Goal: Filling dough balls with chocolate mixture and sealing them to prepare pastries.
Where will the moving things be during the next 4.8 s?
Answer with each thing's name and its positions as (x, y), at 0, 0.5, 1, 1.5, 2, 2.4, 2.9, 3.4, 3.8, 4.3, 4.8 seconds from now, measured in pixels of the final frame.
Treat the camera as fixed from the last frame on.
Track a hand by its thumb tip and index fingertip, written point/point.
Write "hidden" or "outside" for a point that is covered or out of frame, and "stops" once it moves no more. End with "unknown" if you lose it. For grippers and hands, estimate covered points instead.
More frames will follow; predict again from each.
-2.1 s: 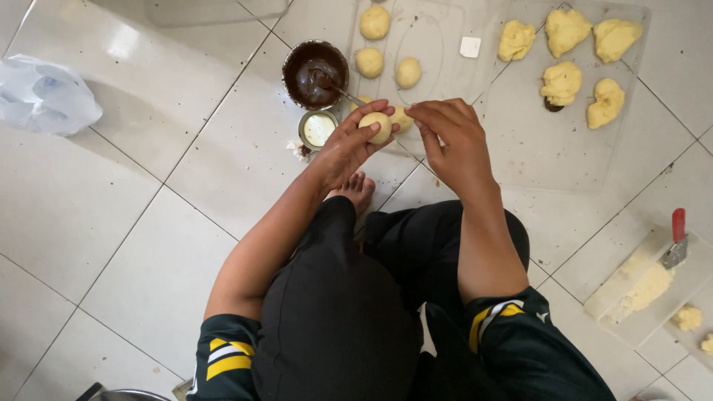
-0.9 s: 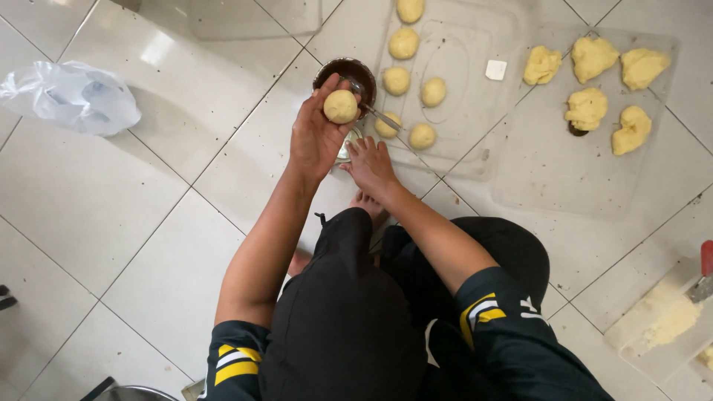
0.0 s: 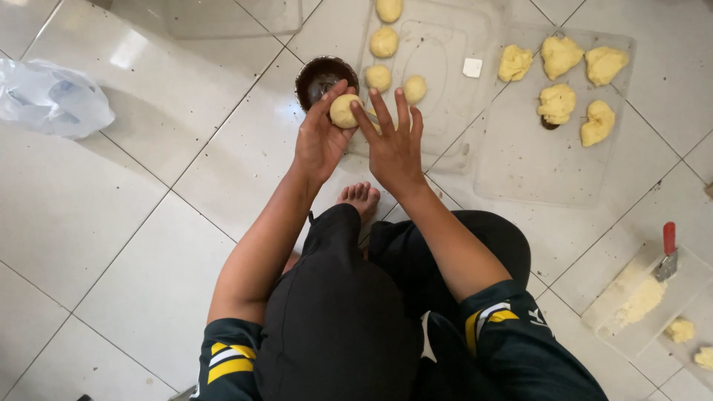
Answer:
smooth yellow dough ball: (345, 110) (366, 115) (358, 140) (348, 161) (359, 165) (372, 148) (360, 155) (445, 58) (416, 23) (421, 21) (434, 17)
left hand: (325, 97)/(342, 82) (345, 98)/(341, 88) (317, 91)/(363, 79) (304, 105)/(369, 85) (322, 117)/(366, 102) (312, 96)/(358, 79) (315, 102)/(346, 88) (287, 88)/(315, 76) (279, 90)/(301, 76) (278, 94)/(296, 81) (284, 95)/(300, 82)
right hand: (378, 125)/(351, 101) (368, 146)/(368, 99) (345, 159)/(359, 141) (355, 172)/(343, 135) (391, 144)/(355, 116) (364, 158)/(374, 124) (348, 167)/(349, 137) (453, 47)/(445, 49) (410, 39)/(411, 22) (414, 35)/(422, 5) (429, 46)/(406, 26)

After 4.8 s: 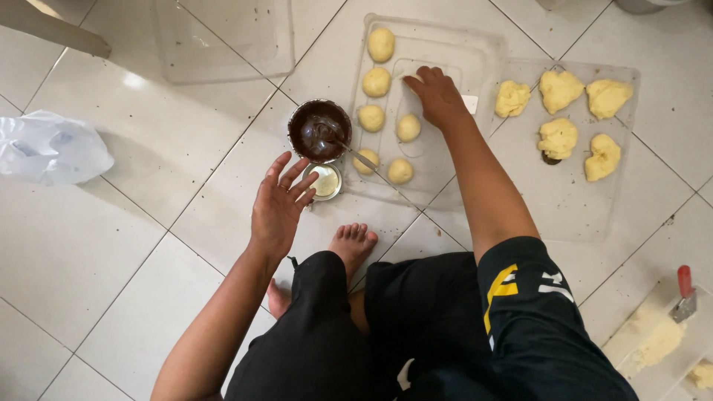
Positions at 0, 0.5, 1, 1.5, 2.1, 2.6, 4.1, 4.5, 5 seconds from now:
smooth yellow dough ball: (433, 85) (449, 88) (445, 99) (423, 80) (426, 98) stops
yellow dough piece: (511, 98) (511, 98) (511, 98) (511, 98) (506, 98) (526, 91) (368, 175) (382, 171) (388, 178)
left hand: (271, 173)/(291, 152) (294, 168)/(312, 151) (308, 173)/(324, 156) (275, 182)/(289, 164) (307, 167)/(322, 148) (303, 167)/(314, 152) (346, 173)/(357, 168) (341, 167)/(363, 163) (367, 188)/(394, 180)
right hand: (431, 98)/(406, 79) (469, 83)/(444, 63) (442, 98)/(437, 74) (411, 79)/(421, 68) (516, 110)/(514, 91) (555, 95)/(559, 86) (391, 228)/(384, 205) (434, 213)/(431, 211) (426, 206)/(401, 196)

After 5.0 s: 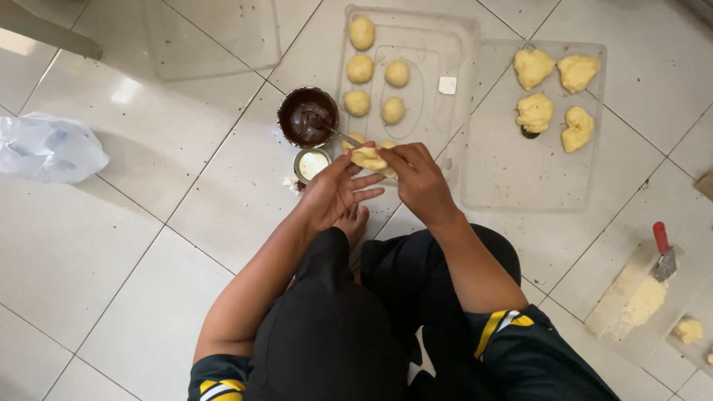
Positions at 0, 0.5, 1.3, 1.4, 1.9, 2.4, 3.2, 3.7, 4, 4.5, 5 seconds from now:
yellow dough piece: (370, 158) (370, 162) (365, 161) (364, 166) (365, 161) (362, 160) (345, 174) (347, 183) (349, 182) (343, 161) (331, 173)
left hand: (345, 151)/(370, 144) (351, 157)/(370, 141) (350, 158)/(353, 139) (353, 158)/(341, 135) (371, 172)/(367, 138) (362, 164)/(361, 132) (321, 146)/(357, 141) (342, 148)/(374, 163) (331, 146)/(372, 161) (307, 131)/(332, 117) (284, 128)/(314, 164)
right hand: (398, 157)/(375, 150) (382, 162)/(368, 155) (368, 161)/(352, 157) (375, 159)/(357, 158) (381, 153)/(369, 148) (366, 156)/(373, 136) (351, 171)/(346, 155) (353, 181)/(336, 178) (357, 173)/(341, 170) (340, 159)/(341, 159) (330, 179)/(332, 172)

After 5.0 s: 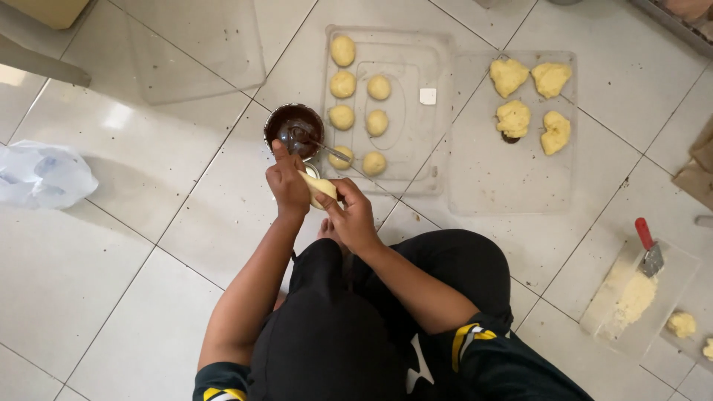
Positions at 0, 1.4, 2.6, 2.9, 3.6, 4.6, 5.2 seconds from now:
yellow dough piece: (320, 188) (360, 191) (351, 191) (362, 198) (379, 146) (362, 154) (346, 148)
left hand: (273, 147)/(303, 181) (353, 159)/(367, 175) (309, 208)/(324, 189) (347, 211)/(347, 197) (341, 136)/(355, 145) (348, 140)/(357, 128) (341, 130)/(354, 119)
right hand: (319, 195)/(321, 188) (358, 184)/(352, 189) (392, 188)/(380, 153) (385, 178)/(377, 164) (398, 133)/(394, 128) (372, 157)/(375, 142) (328, 192)/(340, 149)

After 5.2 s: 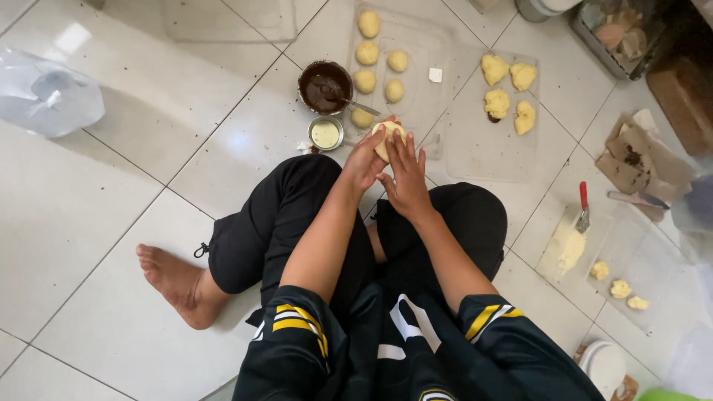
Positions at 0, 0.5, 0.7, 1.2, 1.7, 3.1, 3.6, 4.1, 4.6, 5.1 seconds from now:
yellow dough piece: (387, 139) (396, 142) (402, 143) (374, 138) (383, 158) (322, 120) (310, 125) (309, 116) (330, 109) (328, 111)
metal spoon: (355, 104) (355, 104) (355, 104) (355, 104) (355, 104) (366, 114) (357, 118) (378, 117) (367, 120) (373, 121)
left hand: (380, 126)/(389, 118) (395, 124)/(400, 116) (403, 136)/(403, 126) (371, 121)/(373, 125) (381, 140)/(387, 145) (313, 117)/(302, 106) (299, 118)/(295, 116) (299, 107)/(298, 108) (314, 101)/(317, 102) (311, 104)/(317, 104)
right hand: (375, 173)/(386, 138) (400, 136)/(404, 127) (405, 130)/(408, 129) (370, 166)/(375, 132) (387, 149)/(384, 137) (388, 115)/(386, 113) (376, 119)/(368, 117) (413, 124)/(401, 119) (396, 127)/(386, 123) (400, 136)/(387, 130)

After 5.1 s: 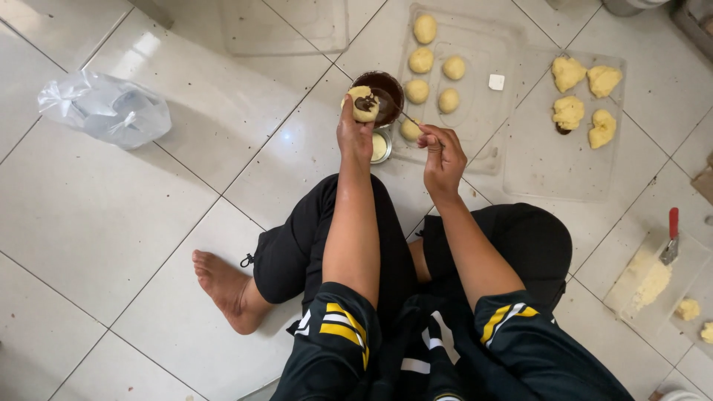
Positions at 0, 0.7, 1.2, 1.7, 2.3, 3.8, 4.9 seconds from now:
yellow dough piece: (362, 104) (364, 108) (363, 110) (406, 135) (428, 167) (432, 166) (444, 173)
metal spoon: (405, 116) (400, 122) (428, 98) (386, 112) (390, 106) stops
left hand: (346, 96)/(352, 96) (350, 97)/(356, 98) (349, 98)/(357, 101) (394, 120)/(404, 118) (421, 152)/(428, 149) (429, 150)/(421, 144) (439, 149)/(455, 156)
right hand: (432, 133)/(419, 126) (424, 138)/(413, 132) (474, 112)/(458, 105) (444, 148)/(445, 134) (444, 165)/(440, 160) (441, 178)/(439, 164) (442, 167)/(455, 160)

